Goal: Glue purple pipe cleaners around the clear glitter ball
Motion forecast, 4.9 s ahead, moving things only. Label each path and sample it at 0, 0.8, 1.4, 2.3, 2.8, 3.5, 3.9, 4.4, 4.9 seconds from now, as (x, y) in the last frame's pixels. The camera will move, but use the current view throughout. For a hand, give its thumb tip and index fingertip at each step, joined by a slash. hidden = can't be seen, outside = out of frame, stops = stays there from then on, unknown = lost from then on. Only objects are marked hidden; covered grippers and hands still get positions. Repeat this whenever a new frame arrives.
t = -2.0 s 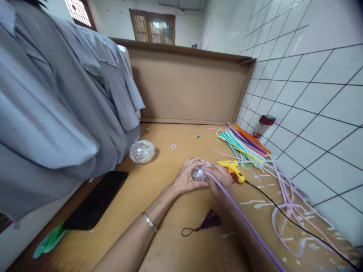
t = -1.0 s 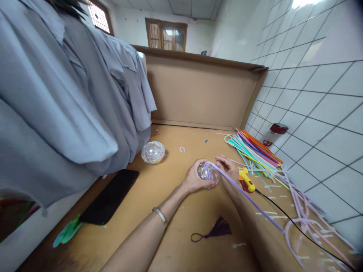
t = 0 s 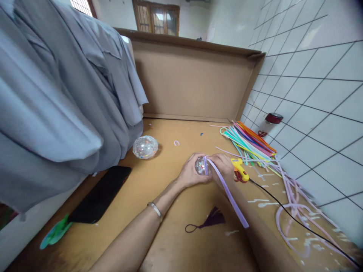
purple pipe cleaner: (225, 187) (216, 156) (217, 159) (226, 168) (230, 167) (230, 174) (231, 175) stops
yellow hot glue gun: (239, 167) (233, 162) (228, 155) stops
left hand: (210, 178)/(206, 157) (206, 170)/(198, 153) (207, 172)/(200, 155) (209, 174)/(201, 155) stops
right hand: (209, 162)/(203, 161) (231, 165)/(239, 167) (225, 160)/(230, 158) (227, 159)/(230, 157) (227, 160)/(230, 159) stops

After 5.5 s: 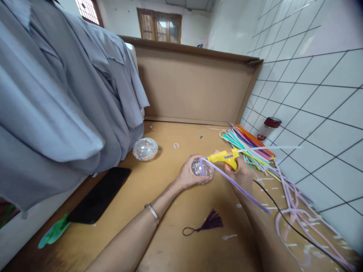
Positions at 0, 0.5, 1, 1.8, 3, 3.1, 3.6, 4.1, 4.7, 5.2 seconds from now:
purple pipe cleaner: (232, 181) (232, 181) (232, 184) (232, 184) (235, 185) (235, 185) (233, 182) (232, 183) (228, 190) (229, 190)
yellow hot glue gun: (226, 157) (227, 158) (226, 157) (228, 158) (227, 158) (227, 158) (232, 156) (231, 165) (237, 169) (237, 169)
right hand: (228, 163)/(229, 164) (229, 164)/(231, 164) (228, 164)/(230, 165) (228, 164)/(230, 166) (229, 164)/(231, 166) (229, 164)/(231, 167) (230, 163)/(235, 163) (230, 169)/(237, 169) (214, 171)/(208, 164) (211, 174)/(206, 171)

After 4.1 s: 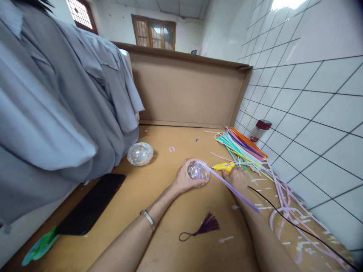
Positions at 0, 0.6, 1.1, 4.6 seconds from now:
purple pipe cleaner: (227, 184) (223, 192) (223, 192) (216, 186)
right hand: (225, 171)/(232, 171) (209, 174)/(203, 167) (206, 177)/(201, 174) (204, 178)/(197, 178)

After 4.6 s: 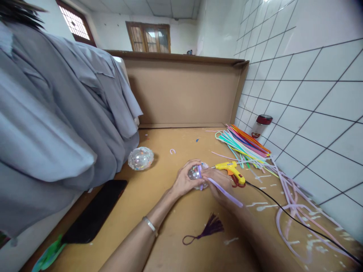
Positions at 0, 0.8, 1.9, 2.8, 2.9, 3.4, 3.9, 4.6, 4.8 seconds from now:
purple pipe cleaner: (217, 186) (219, 185) (207, 188) (195, 170) (194, 169) (197, 166) (203, 164) (205, 164) (205, 166)
yellow hot glue gun: (231, 169) (231, 169) (231, 169) (227, 164) (229, 161) (226, 158) (223, 159) stops
left hand: (206, 180)/(202, 166) (207, 186)/(202, 166) (206, 185)/(199, 164) (203, 178)/(194, 161) (203, 178)/(193, 162) (203, 177)/(194, 161) (204, 179)/(196, 161) stops
right hand: (205, 179)/(198, 179) (207, 178)/(199, 178) (206, 178)/(200, 169) (230, 168)/(236, 165) (230, 165)/(236, 163) (226, 164)/(231, 162) (222, 163)/(228, 162) (220, 164)/(225, 162) (220, 164)/(225, 163)

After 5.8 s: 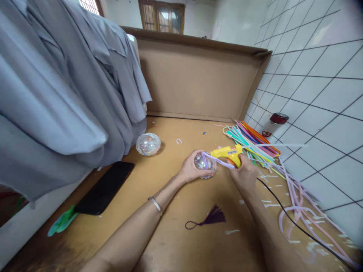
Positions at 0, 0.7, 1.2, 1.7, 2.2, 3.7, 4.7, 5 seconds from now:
yellow hot glue gun: (229, 153) (230, 153) (230, 153) (230, 153) (230, 153) (229, 153) (234, 160) (232, 162)
right hand: (229, 159)/(233, 161) (229, 159)/(233, 161) (230, 158)/(234, 162) (230, 158)/(233, 161) (229, 159)/(236, 164) (231, 159)/(233, 159) (234, 164)/(240, 164) (230, 161)/(237, 156)

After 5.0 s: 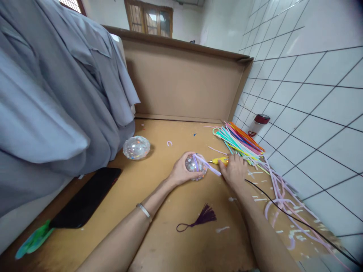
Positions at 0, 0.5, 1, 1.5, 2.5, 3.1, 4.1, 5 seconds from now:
purple pipe cleaner: (205, 163) (218, 173) (215, 179) (213, 179) (214, 177) (211, 178) stops
right hand: (219, 160)/(226, 156) (209, 167)/(202, 165) (206, 170)/(198, 171) (205, 173)/(197, 171) (203, 171)/(196, 168) unknown

